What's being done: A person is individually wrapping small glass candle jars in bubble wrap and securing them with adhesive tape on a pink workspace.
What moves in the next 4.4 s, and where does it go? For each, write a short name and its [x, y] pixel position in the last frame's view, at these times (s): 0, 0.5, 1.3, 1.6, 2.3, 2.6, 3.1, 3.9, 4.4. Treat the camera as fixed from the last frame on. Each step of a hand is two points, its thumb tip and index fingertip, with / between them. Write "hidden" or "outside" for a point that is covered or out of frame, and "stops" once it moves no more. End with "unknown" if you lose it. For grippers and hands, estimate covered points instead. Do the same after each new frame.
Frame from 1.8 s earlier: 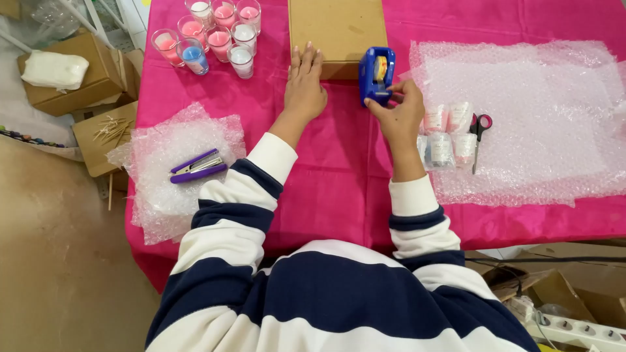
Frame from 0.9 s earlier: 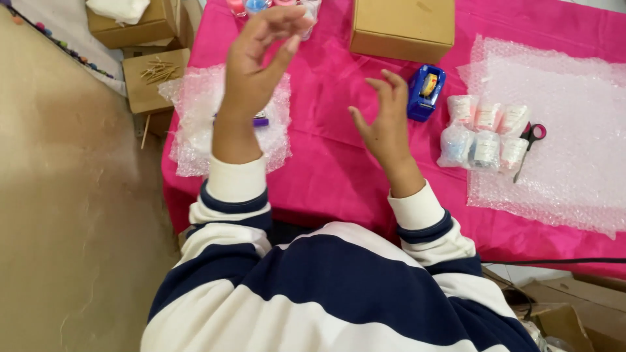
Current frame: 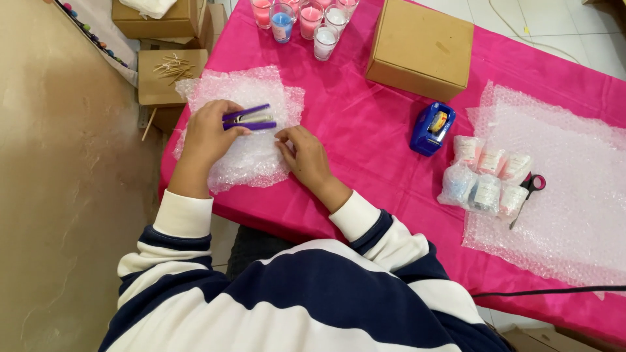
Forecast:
purple stapler: [247, 118] [227, 105] [242, 122] stops
small bubble wrap sheet: [246, 117] [319, 104] [397, 111] [388, 119] [381, 120] [379, 115] [378, 119] [425, 80] [362, 120]
left hand: [248, 133]/[238, 112] [224, 121]/[212, 93] [363, 98]/[368, 97] [370, 108]/[369, 99] [353, 98]/[343, 99] [345, 91]/[340, 91] [343, 104]/[336, 87] [356, 107]/[367, 149] [341, 104]/[343, 93]
right hand: [277, 144]/[277, 136] [361, 99]/[362, 94] [465, 137]/[463, 129] [414, 118]/[443, 99] [423, 115]/[427, 118] [419, 109]/[427, 114] [417, 123]/[441, 112] [404, 129]/[457, 112] [409, 155]/[414, 125]

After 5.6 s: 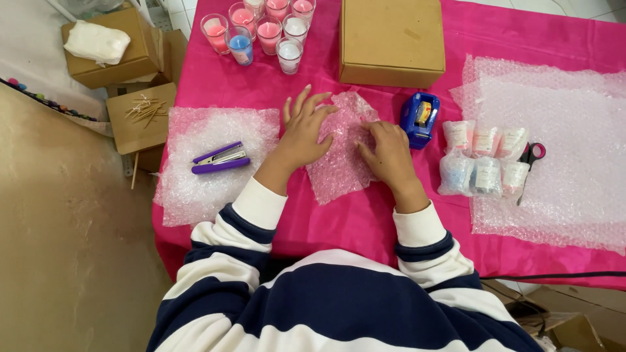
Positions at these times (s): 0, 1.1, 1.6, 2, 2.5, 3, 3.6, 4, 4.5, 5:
small bubble wrap sheet: [342, 147] [347, 167] [342, 150] [349, 132] [345, 129] [347, 131] [347, 131] [347, 131] [347, 131] [342, 119]
white candle in glass jar: [290, 56] [290, 56] [290, 56] [290, 56] [290, 56] [290, 56] [301, 56] [362, 115] [356, 113] [353, 137]
left hand: [332, 138]/[335, 110] [345, 190]/[353, 133] [347, 162]/[346, 122] [344, 160]/[341, 121] [315, 106]/[312, 79] [302, 62]/[270, 58] [314, 55]/[290, 56] [367, 124]/[357, 107] [350, 135]/[344, 95] [327, 141]/[322, 111]
right hand: [357, 145]/[362, 127] [381, 116]/[381, 107] [358, 158]/[358, 133] [361, 143]/[362, 124] [361, 135]/[355, 120] [359, 135]/[354, 122] [360, 134]/[357, 120] [353, 134]/[375, 104] [358, 131]/[372, 101] [358, 149]/[362, 126]

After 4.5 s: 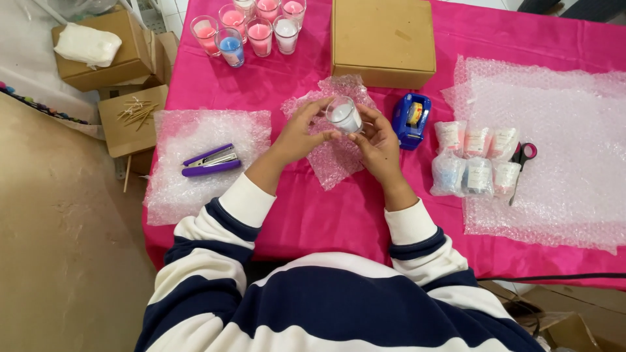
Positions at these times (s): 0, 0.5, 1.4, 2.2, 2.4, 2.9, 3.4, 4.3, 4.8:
small bubble wrap sheet: [334, 135] [333, 122] [333, 120] [331, 113] [331, 111] [336, 113] [351, 119] stops
white candle in glass jar: [345, 115] [343, 139] [336, 149] [331, 149] [331, 149] [333, 149] [337, 149] stops
left hand: [340, 137]/[334, 97] [318, 143]/[312, 114] [316, 139]/[312, 110] [322, 180]/[326, 134] [324, 190]/[329, 137] [328, 167]/[331, 138] [332, 164]/[334, 136] [334, 154]/[335, 135] [342, 146]/[341, 127]
right hand: [348, 134]/[362, 103] [348, 151]/[351, 128] [335, 174]/[341, 136] [334, 173]/[332, 167] [334, 170]/[332, 165] [334, 165]/[337, 158] [333, 157]/[342, 143] [335, 158]/[341, 141] [338, 155]/[342, 142]

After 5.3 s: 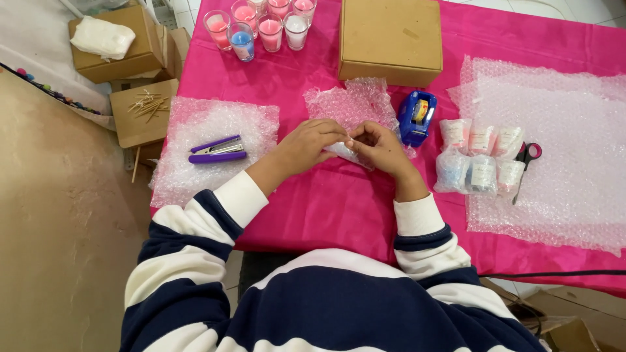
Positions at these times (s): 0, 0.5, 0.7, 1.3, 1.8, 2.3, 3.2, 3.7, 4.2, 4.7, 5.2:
small bubble wrap sheet: [355, 114] [351, 117] [351, 116] [356, 118] [352, 116] [343, 114] [337, 118] [337, 128] [342, 132] [342, 132] [335, 129]
white candle in glass jar: [344, 148] [345, 146] [346, 144] [347, 142] [347, 142] [343, 136] [343, 131] [342, 133] [344, 132] [344, 132] [337, 129]
left hand: [337, 156]/[346, 141] [335, 158]/[346, 138] [337, 155]/[348, 134] [338, 155]/[350, 131] [342, 153]/[348, 128] [340, 149]/[343, 122] [344, 150]/[308, 74] [340, 152]/[335, 115] [339, 141]/[339, 120] [338, 142]/[337, 123] [327, 132]/[334, 117]
right hand: [347, 146]/[349, 136] [355, 131]/[362, 115] [360, 123]/[380, 94] [371, 111]/[383, 105] [363, 117]/[361, 103] [345, 139]/[359, 111] [346, 141]/[352, 113] [347, 140]/[349, 119] [352, 134]/[349, 127] [351, 132]/[346, 122] [343, 142]/[345, 121]

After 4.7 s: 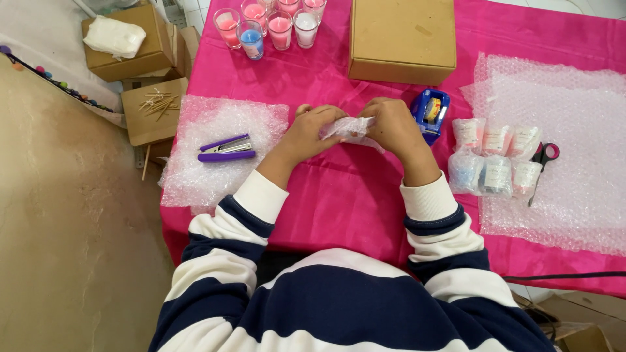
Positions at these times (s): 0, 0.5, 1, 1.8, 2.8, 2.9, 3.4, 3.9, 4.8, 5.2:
small bubble wrap sheet: [349, 130] [342, 127] [358, 108] [349, 98] [337, 105] [338, 105] [340, 104] [336, 98] [331, 94] [338, 102]
white candle in glass jar: [351, 130] [344, 127] [362, 110] [343, 98] [336, 102] [337, 102] [339, 103] [336, 99] [334, 97] [340, 103]
left hand: [345, 141]/[344, 122] [334, 131]/[341, 115] [323, 92]/[299, 79] [350, 103]/[342, 94] [347, 103]/[332, 98] [346, 104]/[336, 94] [339, 102]/[335, 93] [344, 105]/[337, 98] [331, 103]/[334, 98] [328, 97]/[339, 84]
right hand: [358, 130]/[354, 120] [350, 141]/[352, 119] [364, 125]/[376, 108] [351, 115]/[361, 98] [346, 113]/[354, 106] [347, 113]/[353, 106] [353, 104]/[356, 85] [351, 101]/[348, 95] [336, 151]/[339, 109] [367, 95]/[363, 83]

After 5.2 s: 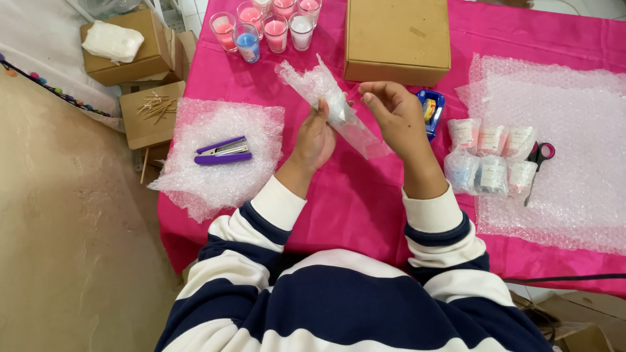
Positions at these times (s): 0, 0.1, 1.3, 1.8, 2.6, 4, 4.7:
small bubble wrap sheet: [334, 106] [332, 104] [355, 115] [354, 108] [353, 106] [351, 101] [346, 93]
white candle in glass jar: [335, 107] [335, 106] [353, 116] [351, 109] [348, 106] [345, 101] [341, 93]
left hand: [324, 100]/[335, 88] [325, 100]/[335, 85] [347, 127]/[341, 111] [343, 120]/[333, 103] [341, 119]/[331, 103] [338, 117]/[330, 102] [340, 113]/[321, 97]
right hand: [362, 98]/[358, 87] [340, 107]/[343, 95] [405, 91]/[409, 81] [427, 124]/[428, 130] [436, 127]/[431, 134] [426, 143]/[424, 145] [349, 128]/[349, 121]

